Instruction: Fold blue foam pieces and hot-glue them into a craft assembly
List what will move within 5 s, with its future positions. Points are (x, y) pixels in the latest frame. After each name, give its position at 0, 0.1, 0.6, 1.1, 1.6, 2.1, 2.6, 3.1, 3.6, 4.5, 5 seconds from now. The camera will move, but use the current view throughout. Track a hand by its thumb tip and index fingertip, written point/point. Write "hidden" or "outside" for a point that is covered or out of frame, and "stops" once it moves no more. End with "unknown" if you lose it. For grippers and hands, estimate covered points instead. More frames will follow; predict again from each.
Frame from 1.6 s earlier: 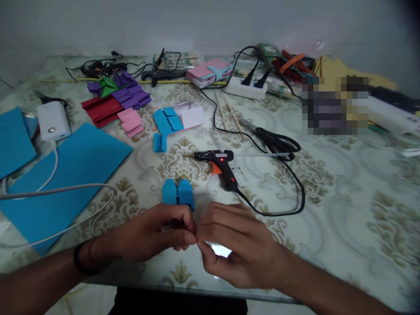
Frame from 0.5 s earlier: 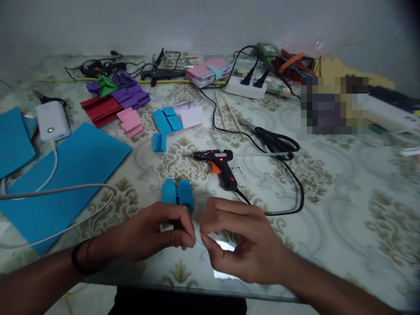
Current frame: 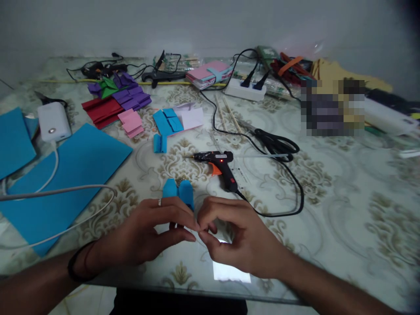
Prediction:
black hot glue gun: (220, 161) (220, 161) (220, 161) (220, 161) (220, 161) (220, 161) (220, 161) (220, 161) (220, 161) (224, 153) (248, 155)
left hand: (195, 238)/(198, 234) (194, 236)/(198, 239) (188, 228)/(192, 233) (187, 226)/(193, 232) (181, 220)/(184, 229) (174, 200)/(180, 200) (172, 203)/(176, 206) (152, 166)/(150, 175) (141, 149)/(138, 156) (142, 150)/(137, 153) (147, 153)/(137, 168)
right hand: (202, 234)/(201, 240) (200, 236)/(197, 239) (189, 233)/(193, 236) (186, 238)/(191, 232) (186, 226)/(189, 230) (209, 223)/(179, 197) (204, 244)/(176, 200) (199, 225)/(180, 209) (224, 168)/(228, 171) (227, 172)/(227, 167) (228, 168)/(229, 170)

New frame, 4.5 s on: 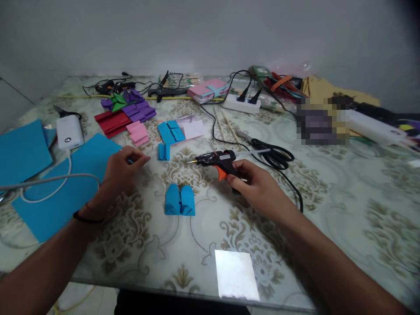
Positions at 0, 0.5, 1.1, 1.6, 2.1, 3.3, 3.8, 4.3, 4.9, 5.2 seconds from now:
black hot glue gun: (222, 161) (242, 162) (240, 178) (239, 178) (221, 188) (230, 183) (226, 186) (221, 187) stops
folded blue foam piece with rounded flaps: (180, 201) (180, 201) (181, 201) (199, 207) (194, 211) (183, 199) stops
left hand: (149, 157)/(144, 160) (153, 161)/(143, 173) (181, 193)/(181, 187) (197, 197)/(192, 197) (196, 198)/(193, 198) (187, 186)/(186, 184) (188, 188)/(186, 187) stops
right hand: (226, 178)/(226, 174) (227, 174)/(228, 177) (217, 185)/(219, 192) (211, 187)/(209, 189) (200, 196)/(201, 197) (210, 189)/(220, 202) (207, 194)/(223, 206) stops

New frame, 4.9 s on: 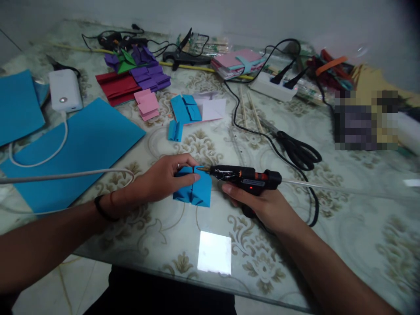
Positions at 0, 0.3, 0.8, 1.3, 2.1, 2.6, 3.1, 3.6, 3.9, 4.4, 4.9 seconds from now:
black hot glue gun: (253, 179) (251, 178) (252, 178) (254, 178) (254, 178) (259, 182) (258, 185) (257, 188) (266, 190) (266, 183) (264, 176)
right hand: (220, 184)/(235, 200) (220, 184)/(232, 198) (220, 185)/(231, 199) (221, 184)/(231, 197) (221, 182)/(223, 194) (224, 183)/(229, 198) unknown

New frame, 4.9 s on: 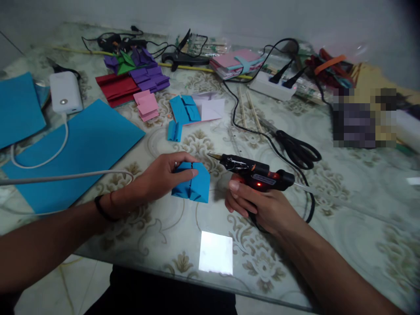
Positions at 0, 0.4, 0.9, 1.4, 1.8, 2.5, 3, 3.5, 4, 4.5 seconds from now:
black hot glue gun: (262, 176) (256, 178) (256, 181) (253, 183) (254, 181) (249, 180) (249, 180) (252, 181) (253, 181) (257, 182)
right hand: (226, 182)/(238, 201) (225, 188)/(217, 184) (222, 190)/(223, 197) (219, 190)/(225, 200) (218, 192)/(223, 198) (220, 192)/(216, 189) (220, 190)/(215, 190) (219, 189)/(219, 192) (219, 188)/(220, 194) (223, 185)/(238, 212)

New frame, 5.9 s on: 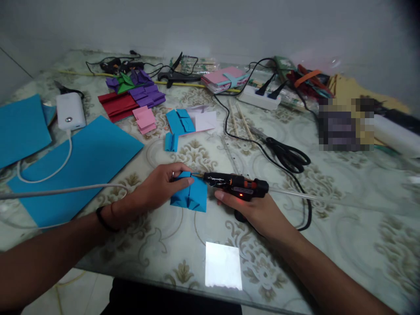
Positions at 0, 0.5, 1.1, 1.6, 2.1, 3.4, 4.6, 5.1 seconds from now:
black hot glue gun: (243, 186) (248, 186) (250, 186) (249, 188) (250, 188) (245, 188) (255, 186) (249, 179)
left hand: (195, 180)/(190, 182) (195, 181)/(192, 180) (194, 180)/(194, 177) (194, 180)/(192, 178) (195, 181)/(193, 179) (195, 182)/(194, 180) (195, 180)/(196, 174) (195, 185)/(194, 181)
right hand: (213, 191)/(220, 195) (215, 190)/(226, 195) (220, 186)/(231, 198) (242, 178)/(223, 197) (233, 181)/(224, 198) (219, 188)/(225, 198) (226, 185)/(228, 197) (219, 182)/(220, 190)

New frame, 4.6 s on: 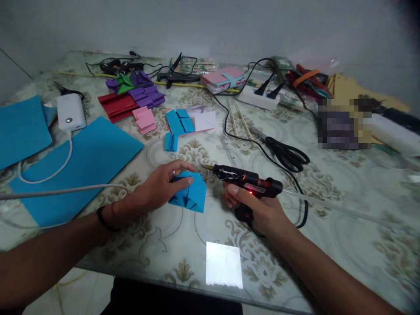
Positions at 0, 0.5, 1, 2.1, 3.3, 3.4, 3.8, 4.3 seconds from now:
black hot glue gun: (254, 185) (247, 178) (240, 181) (236, 181) (270, 185) (271, 192) (270, 198) (263, 208)
folded blue foam piece with rounded flaps: (190, 192) (192, 196) (197, 201) (196, 197) (197, 204) (197, 203) (195, 205) (198, 208)
left hand: (194, 180)/(195, 174) (195, 184)/(193, 181) (199, 185)/(197, 184) (197, 188)/(189, 179) (195, 217)/(196, 201) (195, 220)/(196, 203) (192, 218)/(193, 209) (190, 219)/(196, 213)
right hand: (225, 184)/(228, 197) (218, 182)/(220, 190) (210, 191)/(214, 193) (213, 184)/(216, 191) (234, 183)/(254, 195) (236, 193)/(261, 202) (238, 200)/(258, 207) (233, 208)/(254, 216)

